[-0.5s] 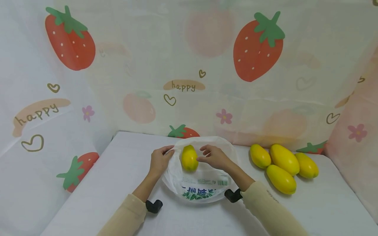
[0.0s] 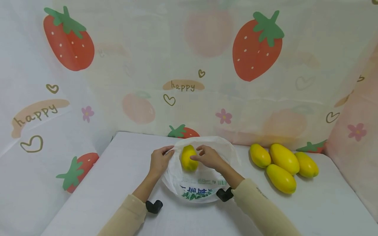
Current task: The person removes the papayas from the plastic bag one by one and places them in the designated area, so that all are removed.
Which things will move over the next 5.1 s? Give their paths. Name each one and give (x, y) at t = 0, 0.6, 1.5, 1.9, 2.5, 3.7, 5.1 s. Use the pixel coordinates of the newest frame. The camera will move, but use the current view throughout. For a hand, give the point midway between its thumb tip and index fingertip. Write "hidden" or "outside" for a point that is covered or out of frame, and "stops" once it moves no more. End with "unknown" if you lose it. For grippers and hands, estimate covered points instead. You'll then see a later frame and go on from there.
yellow papaya: (189, 159) (189, 158) (190, 158) (193, 159) (194, 161) (199, 163) (208, 159)
right hand: (191, 152) (189, 150) (189, 151) (191, 153) (192, 154) (196, 156) (203, 153)

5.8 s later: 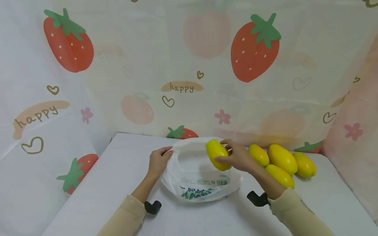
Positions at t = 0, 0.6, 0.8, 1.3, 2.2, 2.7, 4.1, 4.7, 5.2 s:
yellow papaya: (219, 155) (233, 151) (239, 150) (252, 150) (273, 154) (285, 160) (306, 171) (307, 179) (309, 184)
right hand: (214, 149) (226, 144) (232, 143) (245, 143) (265, 147) (276, 152) (297, 162) (298, 169) (298, 175)

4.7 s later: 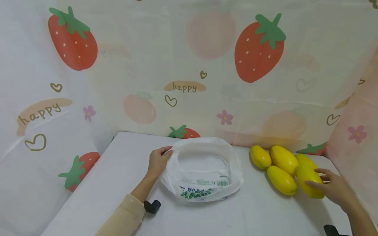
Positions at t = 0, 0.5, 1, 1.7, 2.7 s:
yellow papaya: (310, 181) (312, 186) (311, 191) (309, 190) (307, 189)
right hand: (300, 170) (301, 176) (299, 181) (299, 181) unknown

